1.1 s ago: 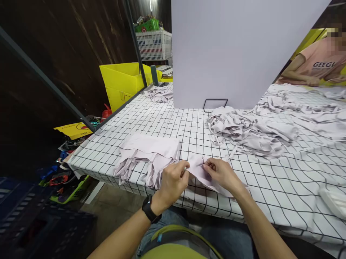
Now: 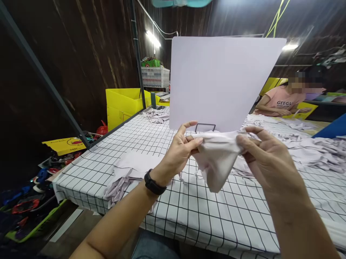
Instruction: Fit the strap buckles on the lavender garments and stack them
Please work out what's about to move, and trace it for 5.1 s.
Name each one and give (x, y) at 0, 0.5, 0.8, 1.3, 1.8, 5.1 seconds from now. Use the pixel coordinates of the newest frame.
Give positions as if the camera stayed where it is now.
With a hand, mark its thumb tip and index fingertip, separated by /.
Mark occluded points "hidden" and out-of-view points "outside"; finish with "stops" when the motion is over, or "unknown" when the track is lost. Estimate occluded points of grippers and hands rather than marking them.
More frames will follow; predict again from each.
lavender garment with straps: (217, 157) (223, 163) (221, 156) (201, 163) (214, 181) outside
left hand: (207, 137)/(198, 123) (218, 133)/(213, 123) (221, 140)/(214, 124) (203, 137)/(202, 127) (223, 152)/(227, 156) (184, 206)/(188, 201)
right hand: (236, 133)/(240, 132) (244, 135)/(247, 127) (231, 149)/(242, 120) (226, 157)/(229, 147) (219, 154)/(221, 145) unknown

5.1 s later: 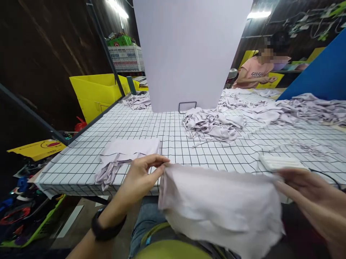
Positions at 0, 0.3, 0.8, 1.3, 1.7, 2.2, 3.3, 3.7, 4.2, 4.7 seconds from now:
lavender garment with straps: (221, 205) (198, 167) (194, 162) (193, 163) (194, 163) (193, 163) (197, 158) stops
small orange-handled tool: hidden hidden hidden hidden hidden hidden (245, 207) (236, 200) (226, 192) (224, 184)
left hand: (167, 167)/(170, 164) (169, 150)/(172, 149) (220, 169)/(224, 165) (229, 180)/(228, 168) (228, 179)/(228, 167) (228, 180)/(227, 168) (215, 169)/(221, 168) (228, 183)/(229, 184) (219, 180)/(221, 182) (213, 171)/(213, 169)

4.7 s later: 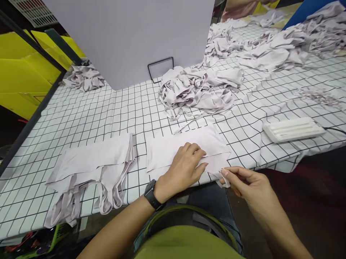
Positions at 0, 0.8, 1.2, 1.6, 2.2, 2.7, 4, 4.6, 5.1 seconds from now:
lavender garment with straps: (187, 147) (184, 146) (183, 146) (184, 148) (191, 156) (188, 159) (186, 163) (185, 167) (182, 171)
small orange-handled tool: (223, 186) (217, 167) (219, 167) hidden hidden hidden hidden hidden hidden
left hand: (208, 164)/(206, 161) (207, 154)/(206, 159) (207, 154)/(205, 160) (205, 157)/(203, 163) (173, 172)/(175, 172) (176, 191)/(176, 179) (176, 190)/(176, 179) (175, 192)/(176, 180) (178, 207)/(186, 205)
right hand: (220, 170)/(219, 176) (209, 151)/(212, 162) (208, 150)/(215, 164) (204, 152)/(212, 167) (173, 199)/(173, 198) (175, 212)/(176, 215) (188, 241)/(195, 249) outside/(219, 252) (210, 234)/(202, 214)

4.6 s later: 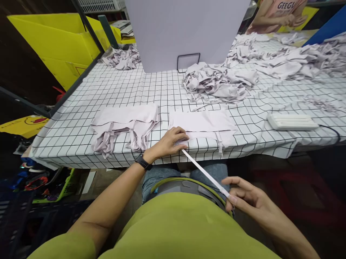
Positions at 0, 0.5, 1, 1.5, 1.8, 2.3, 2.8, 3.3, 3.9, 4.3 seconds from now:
lavender garment with straps: (201, 127) (201, 125) (200, 122) (202, 123) (202, 122) (202, 120) (202, 120) (202, 120) (201, 120) (200, 125)
small orange-handled tool: hidden hidden hidden hidden (201, 136) (198, 132) (197, 132) (197, 132) (194, 132) hidden
left hand: (189, 147)/(189, 142) (195, 147)/(201, 146) (196, 146)/(198, 147) (187, 131)/(187, 134) (189, 127)/(191, 129) (191, 126)/(190, 131) (190, 128)/(189, 133) (190, 127)/(189, 132) (188, 128)/(187, 134) (173, 125)/(176, 122)
right hand: (226, 191)/(218, 187) (216, 163)/(210, 159) (199, 149)/(196, 149) (196, 133)/(196, 142) (193, 123)/(196, 137) (191, 120)/(195, 131) (190, 119)/(195, 131) (190, 118)/(194, 132) (184, 118)/(196, 131) (219, 116)/(221, 123)

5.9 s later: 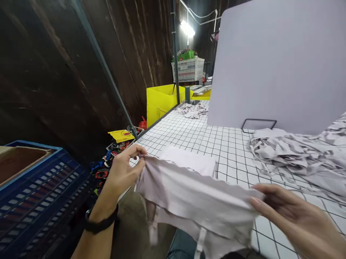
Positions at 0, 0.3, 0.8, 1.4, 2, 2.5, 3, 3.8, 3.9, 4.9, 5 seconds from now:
lavender garment with straps: (195, 201) (182, 174) (187, 165) (183, 162) stops
lavender garment with straps: hidden hidden hidden (273, 149) (281, 154) (276, 202) (273, 200) (287, 217) (277, 214) (259, 197) (263, 199)
left hand: (144, 159)/(148, 156) (159, 147)/(161, 146) (167, 146)/(169, 144) (230, 167)/(236, 168) (271, 175)/(277, 165) (237, 201)/(247, 211) (254, 182)/(252, 188) (258, 178)/(247, 182) (258, 178)/(248, 181) (258, 168)/(258, 171) (262, 169)/(259, 169)
right hand: (237, 194)/(237, 183) (207, 164)/(209, 165) (217, 158)/(217, 158) (284, 160)/(279, 163) (289, 159)/(287, 163) (308, 222)/(300, 225) (298, 186)/(306, 194) (319, 219)/(327, 214) (292, 214)/(294, 205) (285, 209)/(281, 196) (299, 209)/(290, 199)

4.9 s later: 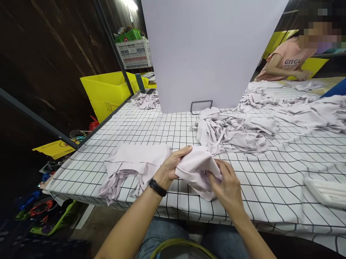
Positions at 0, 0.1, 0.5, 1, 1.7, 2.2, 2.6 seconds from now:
lavender garment with straps: (198, 170) (200, 171) (215, 178) (220, 177) (232, 181) (230, 179) (234, 178)
left hand: (194, 147)/(195, 148) (195, 147)/(195, 147) (195, 153)/(194, 150) (222, 183)/(218, 177) (200, 162)/(207, 165) (192, 163)/(192, 167) (199, 166)/(197, 167)
right hand: (213, 172)/(212, 162) (221, 169)/(217, 163) (234, 158)/(236, 160) (228, 172)/(233, 159) (267, 184)/(266, 175) (268, 174)/(264, 171) (278, 171)/(273, 169)

